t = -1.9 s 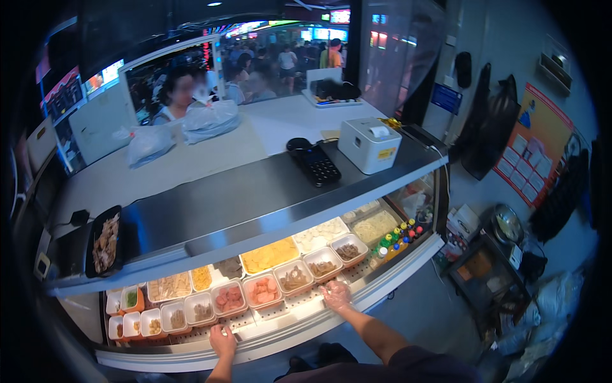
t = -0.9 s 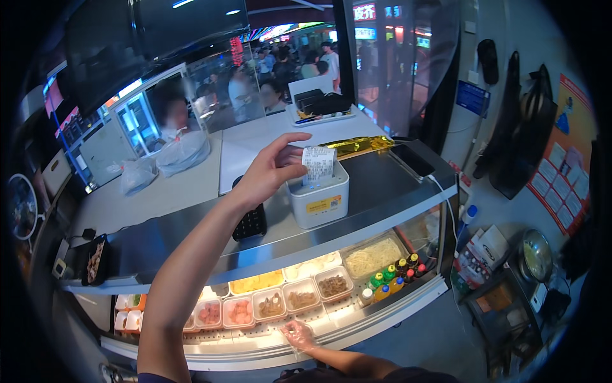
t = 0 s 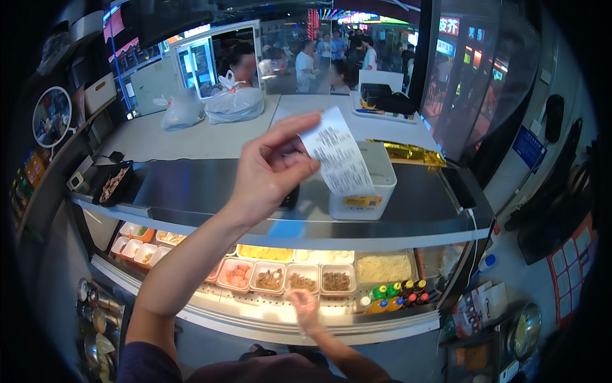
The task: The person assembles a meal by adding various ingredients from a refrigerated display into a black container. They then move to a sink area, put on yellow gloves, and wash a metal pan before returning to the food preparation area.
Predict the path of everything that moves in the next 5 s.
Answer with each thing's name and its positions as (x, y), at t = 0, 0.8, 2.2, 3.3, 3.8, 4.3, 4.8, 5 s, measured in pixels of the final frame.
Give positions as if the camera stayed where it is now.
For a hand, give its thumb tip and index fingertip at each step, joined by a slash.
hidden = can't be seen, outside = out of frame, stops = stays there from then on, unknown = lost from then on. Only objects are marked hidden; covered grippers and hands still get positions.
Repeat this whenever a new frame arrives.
printed order receipt: (337, 153) (211, 303) (119, 264) (91, 218) stops
black food container with chicken: (114, 183) (114, 183) (114, 183) (114, 183) (113, 187) (93, 226) (123, 271) (140, 277)
left hand: (318, 161)/(322, 116) (204, 310)/(204, 289) (117, 271)/(127, 268) (93, 235)/(92, 231) (100, 200)/(102, 206) (85, 242)/(87, 244) (114, 289)/(115, 285) (130, 294)/(135, 285)
right hand: (289, 294)/(289, 292) (212, 294)/(212, 291) (113, 247)/(114, 245) (151, 268)/(156, 264) (158, 270)/(165, 266) (167, 273)/(173, 268) (200, 277)/(205, 269) (208, 283)/(214, 278)

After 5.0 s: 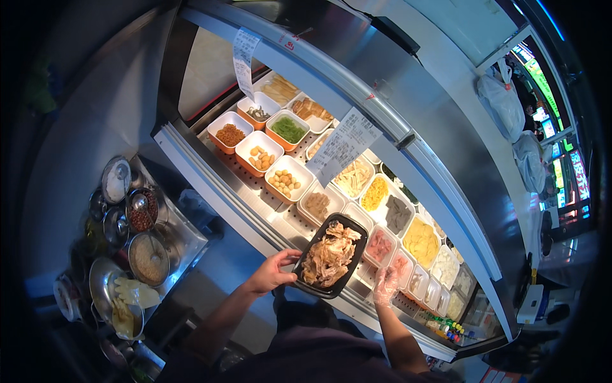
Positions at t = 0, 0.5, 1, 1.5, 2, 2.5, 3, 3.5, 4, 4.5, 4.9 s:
black food container with chicken: (331, 256) (332, 250) (329, 251) (329, 251) (329, 251) (329, 249) (327, 248) (358, 240) (401, 243) stops
left hand: (297, 277)/(303, 257) (301, 274)/(306, 253) (301, 275)/(306, 254) (301, 276)/(305, 255) (302, 276)/(305, 254) (302, 275)/(305, 253) (298, 277)/(302, 253) (332, 267)/(333, 243) (386, 267)/(383, 246) (394, 259)/(387, 240) (391, 258)/(387, 240)
right hand: (382, 271)/(387, 266) (373, 273)/(380, 270) (372, 273)/(378, 270) (372, 273)/(378, 270) (371, 274)/(377, 271) (371, 274)/(377, 271) (367, 274)/(375, 268) (416, 258)/(422, 254) (415, 239)/(421, 232) (416, 243)/(423, 234) (419, 238)/(422, 232)

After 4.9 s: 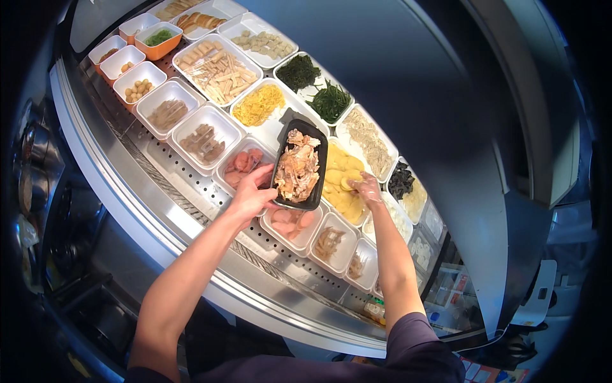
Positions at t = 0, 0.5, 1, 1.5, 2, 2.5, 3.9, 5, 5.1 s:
black food container with chicken: (299, 165) (330, 170) (331, 177) (324, 182) (321, 182) (305, 176) (292, 164) (305, 123) (298, 127)
handful of yellow potato slices: (351, 180) (365, 169) (341, 176) (332, 177) (328, 178) (313, 171) (301, 155) (312, 116) (305, 120)
handful of white enoki mushrooms: hidden hidden hidden hidden hidden hidden (378, 129) (362, 125) (360, 128)
left hand: (276, 194)/(275, 167) (312, 188)/(312, 164) (302, 201)/(306, 175) (293, 206)/(297, 180) (291, 207)/(296, 181) (272, 203)/(278, 173) (273, 183)/(276, 158) (286, 133)/(283, 110) (282, 138)/(281, 116)
right hand: (348, 181)/(355, 175) (369, 174)/(369, 166) (356, 174)/(354, 169) (354, 167)/(351, 163) (342, 169)/(345, 157) (376, 176)/(378, 169) (383, 116)/(383, 114) (360, 127)/(359, 117) (362, 125)/(365, 117)

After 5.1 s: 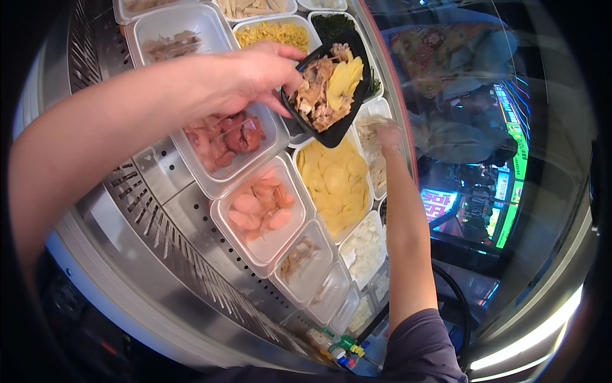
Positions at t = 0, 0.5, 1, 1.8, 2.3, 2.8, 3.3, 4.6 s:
black food container with chicken: (327, 88) (358, 118) (346, 115) outside outside outside outside outside
handful of yellow potato slices: (344, 81) (371, 113) (348, 60) outside outside outside outside hidden
handful of white enoki mushrooms: (376, 129) (436, 124) (343, 114) outside outside outside outside outside
handful of dark green seaweed: hidden hidden hidden (350, 40) (348, 49) (378, 40) (393, 30) outside
left hand: (299, 91)/(307, 64) (340, 128)/(342, 104) (317, 131)/(314, 98) outside outside outside outside outside
right hand: (380, 127)/(386, 120) (449, 125)/(451, 115) (363, 133)/(367, 122) (348, 54)/(368, 38) (356, 51)/(363, 45) (388, 40)/(392, 39) (407, 34)/(412, 31) outside

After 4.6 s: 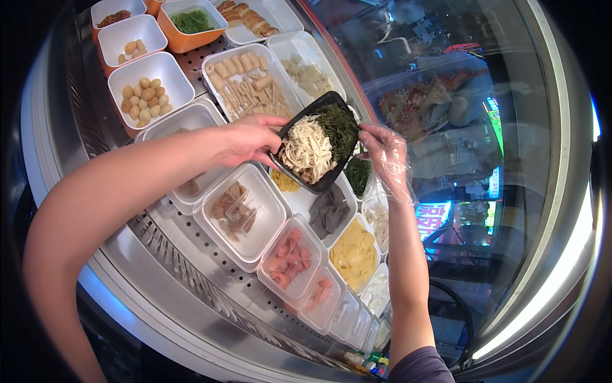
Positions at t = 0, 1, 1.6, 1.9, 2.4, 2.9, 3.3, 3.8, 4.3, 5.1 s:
black food container with chicken: (316, 142) (289, 107) (289, 112) (301, 124) (284, 126) (261, 90) (169, 95) (149, 115) (165, 130) (180, 156)
handful of white enoki mushrooms: (306, 148) (283, 114) (282, 117) (290, 132) (268, 151) (225, 133) (123, 128) (116, 148) (138, 157) (163, 182)
handful of dark green seaweed: (337, 127) (313, 87) (314, 92) (325, 102) (295, 103) (270, 77) (193, 86) (169, 100) (178, 115) (188, 139)
small pinch of dark green seaweed: hidden (363, 145) (385, 105) (346, 117) hidden hidden hidden hidden hidden hidden
left hand: (281, 152)/(293, 130) (251, 115)/(267, 92) (250, 121)/(268, 97) (250, 135)/(278, 108) (199, 169)/(226, 126) (85, 152)/(168, 87) (39, 133)/(108, 93) (46, 159)/(95, 117) (74, 170)/(114, 130) (114, 195)/(140, 162)
right hand: (362, 135)/(360, 129) (366, 139)/(368, 138) (389, 112)/(393, 105) (357, 119)/(354, 112) (360, 127)/(354, 106) (394, 93)/(384, 75) (335, 84)/(328, 81) (323, 96)/(316, 97) (296, 112)/(295, 112) (284, 131)/(281, 133)

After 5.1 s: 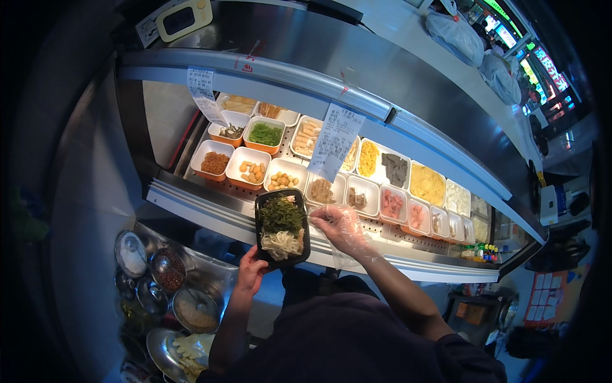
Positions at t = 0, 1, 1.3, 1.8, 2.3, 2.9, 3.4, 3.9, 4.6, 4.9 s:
black food container with chicken: (282, 228) (256, 212) (247, 207) (246, 193) (244, 189) (243, 183) (245, 180) (250, 177) (260, 181) (262, 182)
handful of white enoki mushrooms: (282, 244) (260, 229) (252, 222) (249, 208) (247, 203) (247, 196) (250, 193) (254, 189) (261, 195) (263, 196)
handful of dark green seaweed: (280, 214) (252, 202) (242, 197) (240, 183) (238, 178) (239, 172) (240, 169) (245, 166) (260, 174) (262, 174)
handful of bright green vegetable strips: hidden (274, 138) (273, 140) hidden hidden hidden hidden (279, 147) (256, 165) (262, 162)
left hand: (266, 264)/(267, 242) (251, 250)/(242, 232) (243, 244)/(236, 225) (240, 229)/(234, 212) (237, 224)/(233, 208) (237, 218)/(231, 201) (242, 214)/(232, 194) (248, 209)/(237, 188) (250, 212)/(244, 189) (251, 212)/(246, 189)
right hand: (313, 220)/(314, 216) (283, 141)/(281, 130) (280, 145)/(272, 136) (279, 143)/(273, 127) (279, 133)/(275, 127) (280, 130)/(277, 125) (278, 124)/(277, 119) (282, 134)/(278, 123) (266, 156)/(262, 153) (268, 153)/(266, 149)

